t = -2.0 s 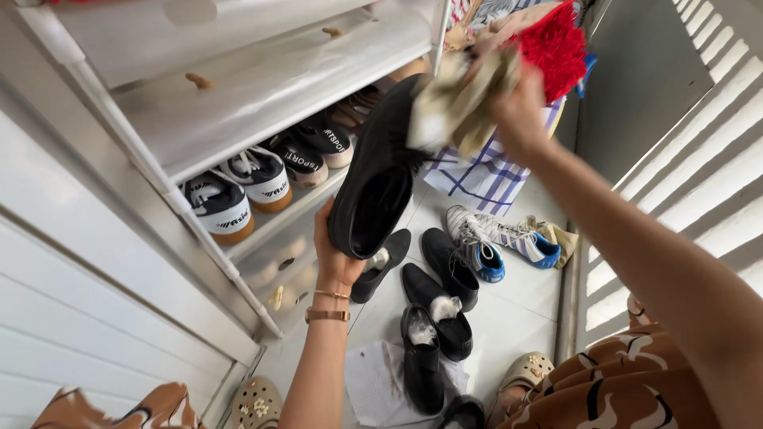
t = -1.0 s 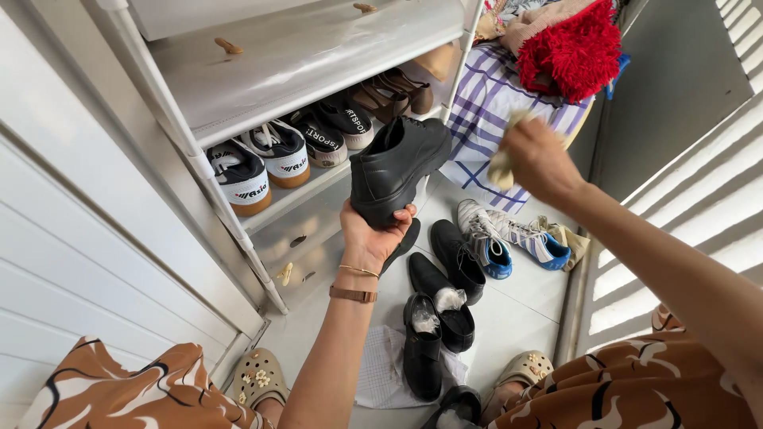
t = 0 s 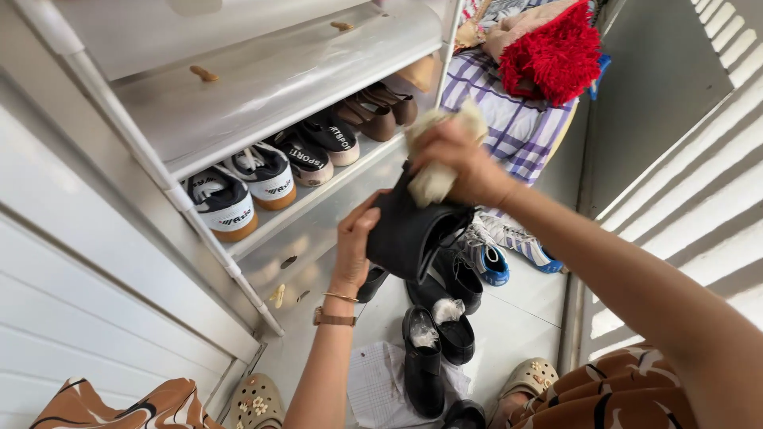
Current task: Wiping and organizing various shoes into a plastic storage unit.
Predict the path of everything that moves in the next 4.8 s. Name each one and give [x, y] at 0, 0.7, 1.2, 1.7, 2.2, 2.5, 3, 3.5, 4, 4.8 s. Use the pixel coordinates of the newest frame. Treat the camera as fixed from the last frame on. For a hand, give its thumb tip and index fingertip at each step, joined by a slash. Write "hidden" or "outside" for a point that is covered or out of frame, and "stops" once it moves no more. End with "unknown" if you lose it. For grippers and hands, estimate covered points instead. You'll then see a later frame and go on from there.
black lace-up shoe: [415, 226] [419, 213] [383, 191] [416, 187] [461, 200] [476, 191] [476, 183] [492, 184] [516, 135] [405, 104]
beige wiping cloth: [444, 155] [470, 192] [522, 226] [483, 291] stops
translucent plastic cabinet flap: [280, 74] [280, 74] [280, 74] [280, 74] [280, 74] [280, 74] [314, 76] [336, 128] [353, 165] [295, 170]
left hand: [374, 212]/[389, 195] [368, 233]/[391, 224] [345, 240]/[378, 231] [367, 225]/[403, 217] [421, 221]/[419, 203] [361, 129]/[347, 95] [333, 126]/[295, 78] [427, 220]/[413, 205] [355, 173]/[339, 119] [393, 152]/[367, 120]
right hand: [430, 183]/[419, 165] [476, 201]/[470, 199] [517, 216]/[520, 204] [475, 188]/[453, 195] [477, 197]/[467, 204] [491, 190]/[482, 197] [495, 179]/[484, 186] [508, 172]/[502, 181] [542, 132]/[530, 135] [439, 85]/[427, 91]

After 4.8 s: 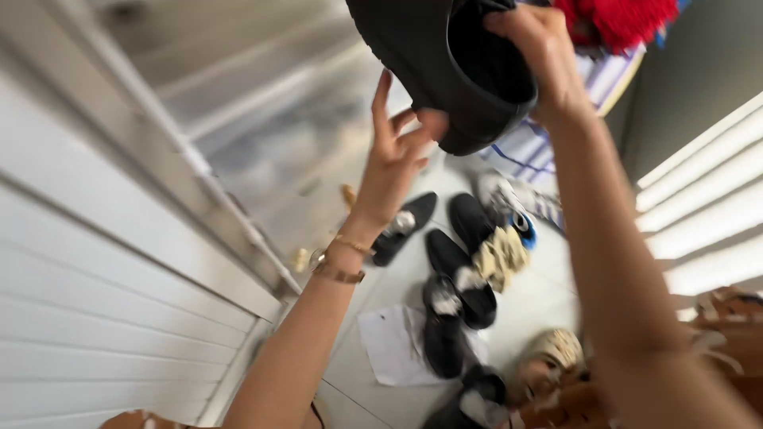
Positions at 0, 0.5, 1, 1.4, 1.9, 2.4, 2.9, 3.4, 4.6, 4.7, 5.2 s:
black lace-up shoe: [444, 62] [475, 203] [466, 203] [475, 169] [547, 129] [552, 117] [523, 84] [338, 85] [276, 69] [253, 52] [239, 70]
black lace-up shoe: [470, 222] [481, 239] [485, 246] [506, 215] [589, 147] [607, 132] [583, 85] [475, 12] [338, 52] [333, 54] [333, 15]
left hand: [430, 126]/[397, 83] [470, 220]/[456, 213] [451, 230]/[441, 211] [460, 209]/[446, 184] [509, 182]/[498, 140] [513, 182]/[497, 132] [462, 83]/[441, 83] [295, 47]/[293, 57] [220, 19]/[186, 41] [230, 34]/[181, 40] [375, 138]/[345, 99]
right hand: [490, 36]/[473, 44] [502, 223]/[499, 217] [501, 240]/[513, 241] [515, 249]/[507, 250] [569, 212]/[590, 188] [580, 208]/[606, 177] [630, 120]/[615, 113] outside outside outside [286, 57]/[295, 0]

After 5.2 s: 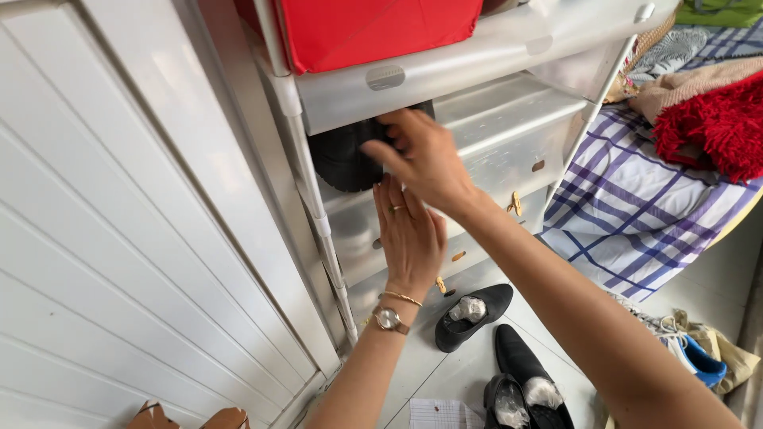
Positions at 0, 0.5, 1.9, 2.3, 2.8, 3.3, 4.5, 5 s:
black lace-up shoe: [417, 113] [417, 113] [391, 136] [411, 123] [441, 123] [431, 114] hidden hidden
black pointed loafer with stuffing: [532, 381] [532, 381] [532, 381] [532, 381] [532, 381] [532, 381] [532, 381] [519, 320]
black heeled shoe with stuffing: [507, 404] [507, 404] [507, 404] [507, 404] [507, 404] [507, 404] [507, 404] [464, 379]
left hand: [437, 209]/[416, 176] [423, 211]/[407, 180] [416, 220]/[404, 171] [390, 163]/[384, 138] [389, 137]/[388, 108] [449, 210]/[441, 216] [467, 333]/[460, 329] [443, 354]/[434, 360]
right hand: [374, 141]/[388, 102] [323, 146]/[359, 95] [383, 122]/[414, 89] [415, 109]/[435, 80] [437, 101]/[442, 95] [433, 95]/[441, 92] [546, 305]/[539, 288] [533, 345]/[534, 352]

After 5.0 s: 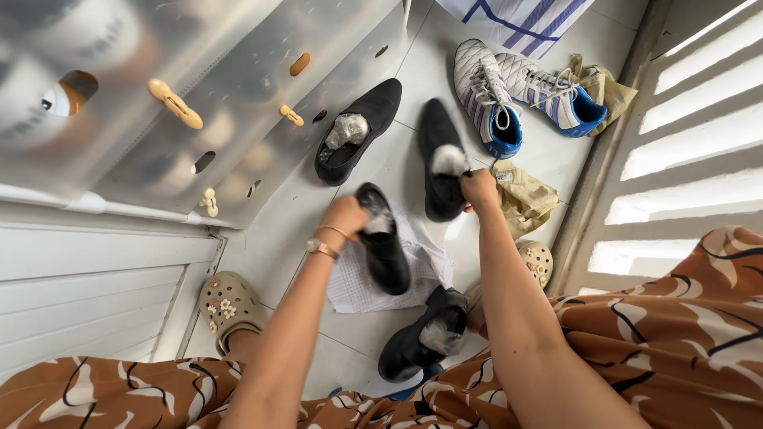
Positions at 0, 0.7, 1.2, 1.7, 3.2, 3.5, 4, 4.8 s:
beige wiping cloth: [523, 199] [534, 199] [490, 164] [372, 77] outside outside outside [390, 137]
black pointed loafer with stuffing: [444, 158] [413, 153] [431, 72] outside hidden hidden hidden hidden
black heeled shoe with stuffing: [381, 238] [330, 317] stops
left hand: [363, 212]/[356, 219] [398, 183]/[368, 171] [379, 154]/[404, 162] [327, 107]/[380, 101] [300, 100]/[376, 81] [347, 99]/[361, 78] [369, 132]/[364, 99] [336, 124]/[338, 92]
right hand: [461, 181]/[463, 188] [482, 167]/[493, 156] [515, 162]/[510, 160] [395, 130]/[381, 99] outside outside outside [458, 144]/[439, 119]

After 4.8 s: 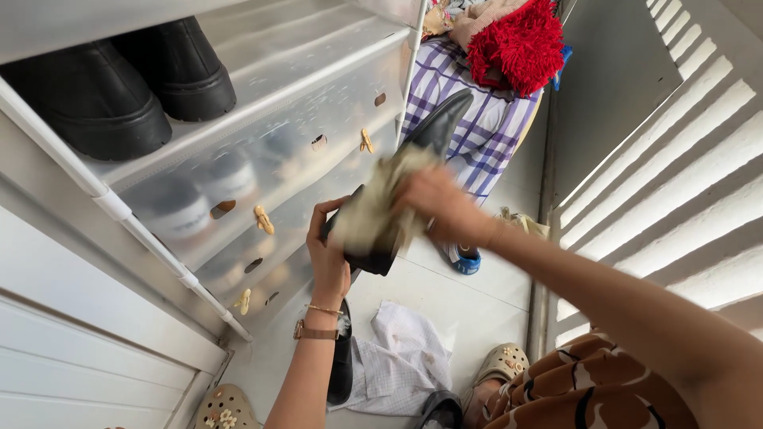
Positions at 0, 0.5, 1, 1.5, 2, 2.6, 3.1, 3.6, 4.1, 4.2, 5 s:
beige wiping cloth: [384, 203] [497, 85] [420, 134] [424, 188] [429, 182] [428, 161] [392, 174] [479, 130] [392, 157] [382, 198] [384, 215]
black pointed loafer with stuffing: [403, 185] [414, 187] [373, 194] [381, 202] [383, 195] [381, 205] [369, 190] [362, 182] [369, 227] [376, 229] [373, 203]
left hand: [345, 218]/[345, 203] [344, 218]/[381, 217] [334, 219]/[367, 213] [339, 200]/[378, 209] [341, 190]/[364, 203] [347, 206]/[384, 217] [343, 210]/[378, 205] [309, 221]/[334, 225] [327, 229]/[353, 210] [332, 230]/[354, 211] [358, 231]/[386, 232]
right hand: [413, 223]/[401, 208] [501, 92]/[494, 84] [441, 140]/[429, 130] [393, 197]/[398, 185] [401, 177]/[401, 178] [413, 153]/[411, 153] [413, 197]/[415, 169] [477, 139]/[476, 126] [400, 179]/[399, 159] [381, 224]/[373, 199] [413, 207]/[404, 188]

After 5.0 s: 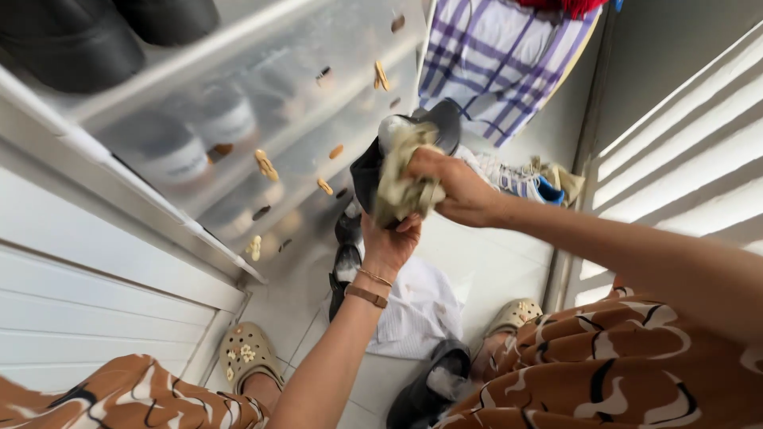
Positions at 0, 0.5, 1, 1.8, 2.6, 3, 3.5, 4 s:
beige wiping cloth: [405, 176] [519, 121] [542, 146] [511, 127] [515, 104] [462, 97] [473, 96] [488, 155]
black pointed loafer with stuffing: [393, 161] [431, 201] [438, 227] stops
black pointed loafer with stuffing: [348, 224] [348, 224] [385, 169] [486, 100] [358, 191] [402, 233] [453, 184] [400, 207]
left hand: [375, 193]/[406, 196] [412, 217]/[431, 215] [331, 224]/[320, 221] [379, 194]/[384, 175] [365, 176]/[359, 152] [367, 190]/[378, 167] [353, 190]/[392, 183] [376, 183]/[431, 194]
right hand: [439, 168]/[430, 146] [533, 129]/[522, 119] [549, 140]/[544, 133] [488, 82]/[490, 100] [521, 75]/[513, 68] [475, 113]/[461, 107] [467, 126]/[465, 116] [454, 156]/[445, 115]

